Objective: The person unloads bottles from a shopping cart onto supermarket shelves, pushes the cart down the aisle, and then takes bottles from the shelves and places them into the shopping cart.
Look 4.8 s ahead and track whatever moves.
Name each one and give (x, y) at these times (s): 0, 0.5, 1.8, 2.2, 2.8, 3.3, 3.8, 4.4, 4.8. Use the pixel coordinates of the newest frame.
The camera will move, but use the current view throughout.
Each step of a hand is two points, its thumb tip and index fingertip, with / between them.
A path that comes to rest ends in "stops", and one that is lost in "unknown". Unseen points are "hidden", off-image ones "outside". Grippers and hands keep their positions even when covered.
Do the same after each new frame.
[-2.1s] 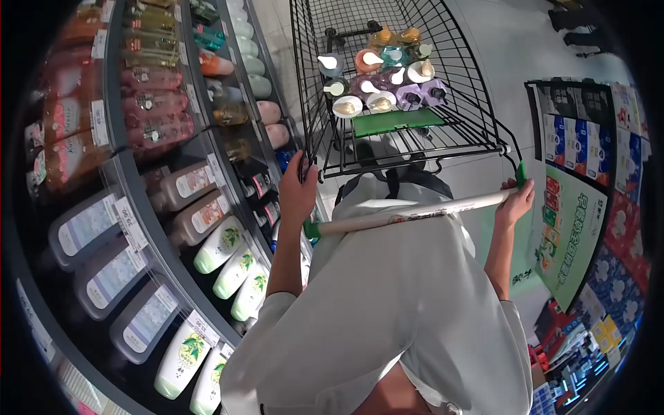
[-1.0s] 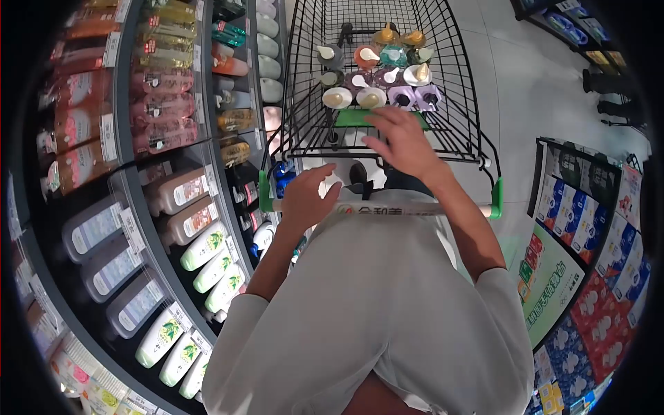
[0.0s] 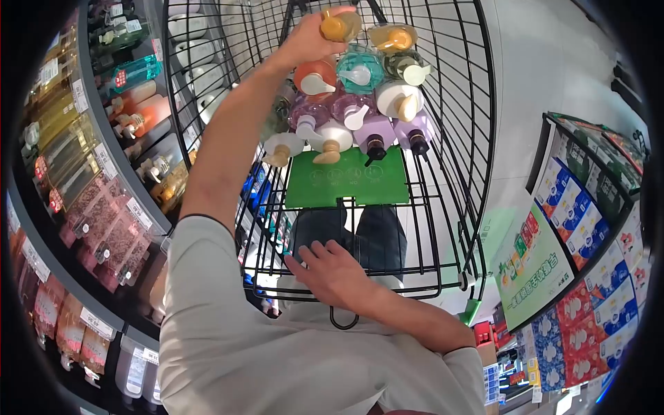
wire shopping cart: (337, 130) (329, 168) (285, 192) (293, 185) (298, 202) (294, 203) (323, 184) (281, 201) (267, 174)
yellow pump bottle: (338, 26) (131, 179) (189, 212) (189, 202) (200, 189) (208, 211) (205, 213) (205, 219) (205, 219)
left hand: (345, 46)/(354, 15) (285, 25)/(259, 1) (203, 205)/(189, 206) (197, 200)/(190, 203) (202, 202)/(203, 199) (206, 209)/(208, 218) (209, 215)/(212, 226) (221, 281)/(210, 262) (194, 266)/(187, 247)
right hand: (310, 277)/(294, 258) (310, 277)/(298, 261) (339, 278)/(330, 257) (343, 273)/(340, 252) (341, 273)/(337, 251) (337, 273)/(336, 246) (428, 299)/(438, 289) (488, 267)/(495, 257) (508, 238)/(514, 226)

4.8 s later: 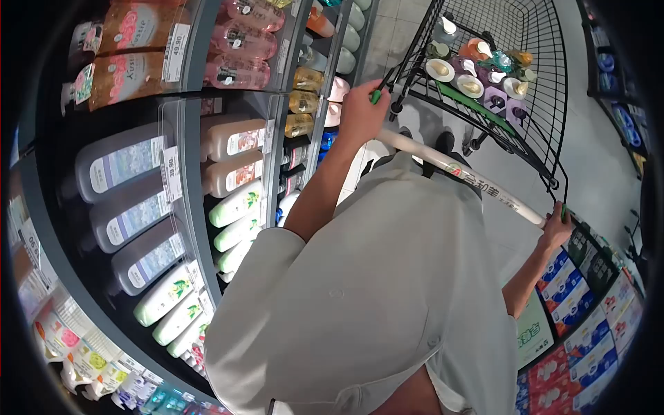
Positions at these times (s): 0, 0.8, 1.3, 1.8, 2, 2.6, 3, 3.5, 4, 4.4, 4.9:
wire shopping cart: (482, 83) (463, 33) (443, 44) (448, 50) (439, 42) (440, 41) (446, 42) (506, 49) (481, 76) (476, 82) (485, 82)
yellow pump bottle: (299, 124) (299, 124) (299, 110) (301, 108) (301, 108) (297, 123) (296, 128) (296, 125) (296, 122) stops
yellow pump bottle: (521, 58) (521, 58) (521, 58) (521, 58) (521, 58) (521, 58) (521, 58) (521, 58) (524, 48) (524, 46) (522, 28)
left hand: (387, 92)/(380, 82) (318, 132)/(298, 137) (290, 124)/(280, 130) (282, 123)/(283, 124) (306, 114)/(288, 116) (303, 124)/(285, 123) (300, 131)/(286, 133) (458, 6)/outside (517, 52)/(525, 42) (521, 51)/(527, 38) (521, 37)/(521, 23)
right hand: (558, 200)/(558, 203) (455, 116)/(447, 84) (468, 121)/(472, 86) (467, 127)/(472, 89) (454, 110)/(452, 74) (451, 107)/(449, 72) (458, 105)/(452, 74) (461, 118)/(451, 86) (417, 155)/(404, 145) (417, 146)/(417, 154) (425, 170)/(418, 164)

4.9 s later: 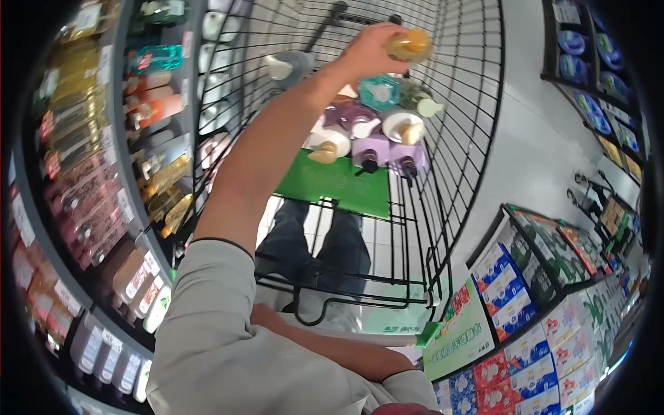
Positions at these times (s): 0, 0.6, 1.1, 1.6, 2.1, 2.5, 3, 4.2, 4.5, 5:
wire shopping cart: (348, 145) (245, 213) (199, 229) (205, 227) (210, 217) (219, 220) (222, 226) (226, 242) (226, 249) (227, 257)
yellow pump bottle: (176, 215) (176, 215) (176, 215) (176, 215) (176, 215) (176, 215) (176, 215) (146, 249) (155, 240) (165, 228)
yellow pump bottle: (409, 46) hidden (161, 235) (164, 211) (165, 207) (166, 207) (173, 198) (167, 202) stops
right hand: (241, 327)/(236, 319) (245, 320)/(209, 299) (244, 316)/(209, 296) (246, 313)/(217, 290) (248, 314)/(224, 293) (252, 314)/(229, 294) (250, 313)/(227, 294) (251, 313)/(228, 293) (248, 311)/(227, 294) (247, 310)/(226, 293)

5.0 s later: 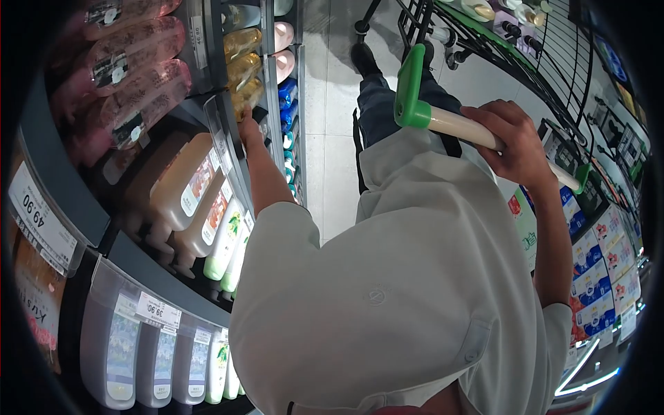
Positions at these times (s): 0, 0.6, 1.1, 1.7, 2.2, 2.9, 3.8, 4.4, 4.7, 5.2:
wire shopping cart: (498, 47) (507, 22) (500, 16) (512, 2) outside outside outside hidden hidden outside
blue-grey pump bottle: hidden outside outside outside outside outside hidden hidden hidden (322, 0)
left hand: (246, 101)/(240, 110) (333, 94)/(314, 83) (439, 40)/(407, 11) (470, 21)/(436, 5) outside outside unknown
right hand: (482, 140)/(468, 110) (498, 154)/(505, 119) (585, 152)/(586, 149) (594, 136)/(598, 128) (585, 120)/(585, 103) (592, 101)/(590, 83) (596, 100)/(597, 80) unknown

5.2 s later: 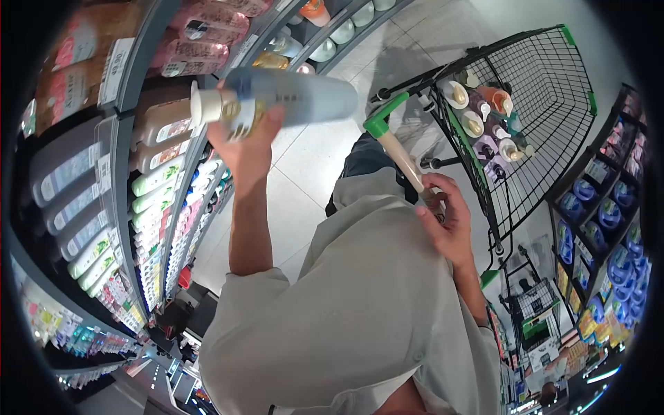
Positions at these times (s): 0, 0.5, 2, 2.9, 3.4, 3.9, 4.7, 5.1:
wire shopping cart: (498, 124) (492, 123) (485, 123) (481, 137) (522, 139) (506, 128) (554, 123) (562, 90)
blue-grey pump bottle: (278, 101) (302, 43) (278, 51) stops
orange pump bottle: (497, 100) (497, 100) (497, 100) (501, 104) (496, 92) (534, 85) (411, 16) (369, 75)
left hand: (287, 108)/(243, 86) (326, 43)/(302, 22) (353, 63)/(340, 56) (498, 110)/(514, 103) (500, 105)/(514, 92) (542, 96)/(544, 80) (471, 56)/outside (384, 78)/(349, 59)
right hand: (423, 211)/(435, 176) (410, 196)/(421, 167) (414, 194)/(427, 164) (509, 222)/(524, 219) (515, 219)/(521, 211) (516, 213)/(522, 210) (556, 185)/(566, 177) (504, 131)/(513, 103)

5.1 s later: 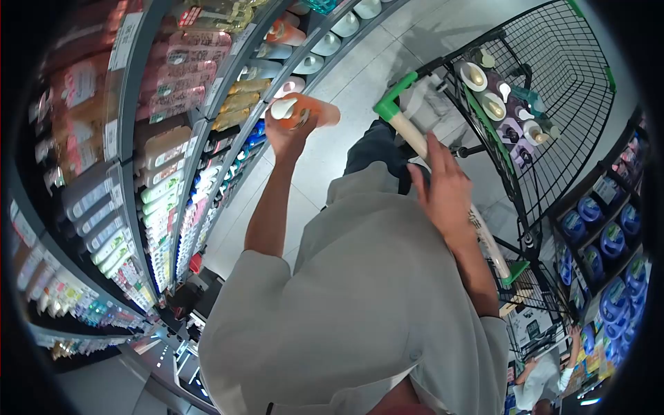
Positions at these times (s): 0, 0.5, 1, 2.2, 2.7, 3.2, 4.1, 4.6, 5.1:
wire shopping cart: (514, 109) (482, 53) (474, 51) (472, 70) (470, 73) (543, 113) (559, 101) (562, 111) (564, 96)
orange pump bottle: (304, 111) (289, 25) (293, 26) (297, 23) (300, 20) stops
left hand: (314, 115)/(284, 99) (304, 27)/(280, 26) (296, 27)/(274, 28) (285, 17)/(282, 27) (290, 14)/(284, 21) (330, 33)/(326, 31) (475, 64)/(481, 53) (493, 61)/(493, 59) (560, 78)/(569, 77)
right hand: (413, 168)/(428, 135) (431, 141)/(447, 115) (438, 132)/(453, 105) (440, 126)/(451, 98) (441, 125)/(450, 95) (443, 116)/(461, 101) (503, 161)/(513, 152) (513, 157)/(524, 138) (533, 141)/(533, 124)

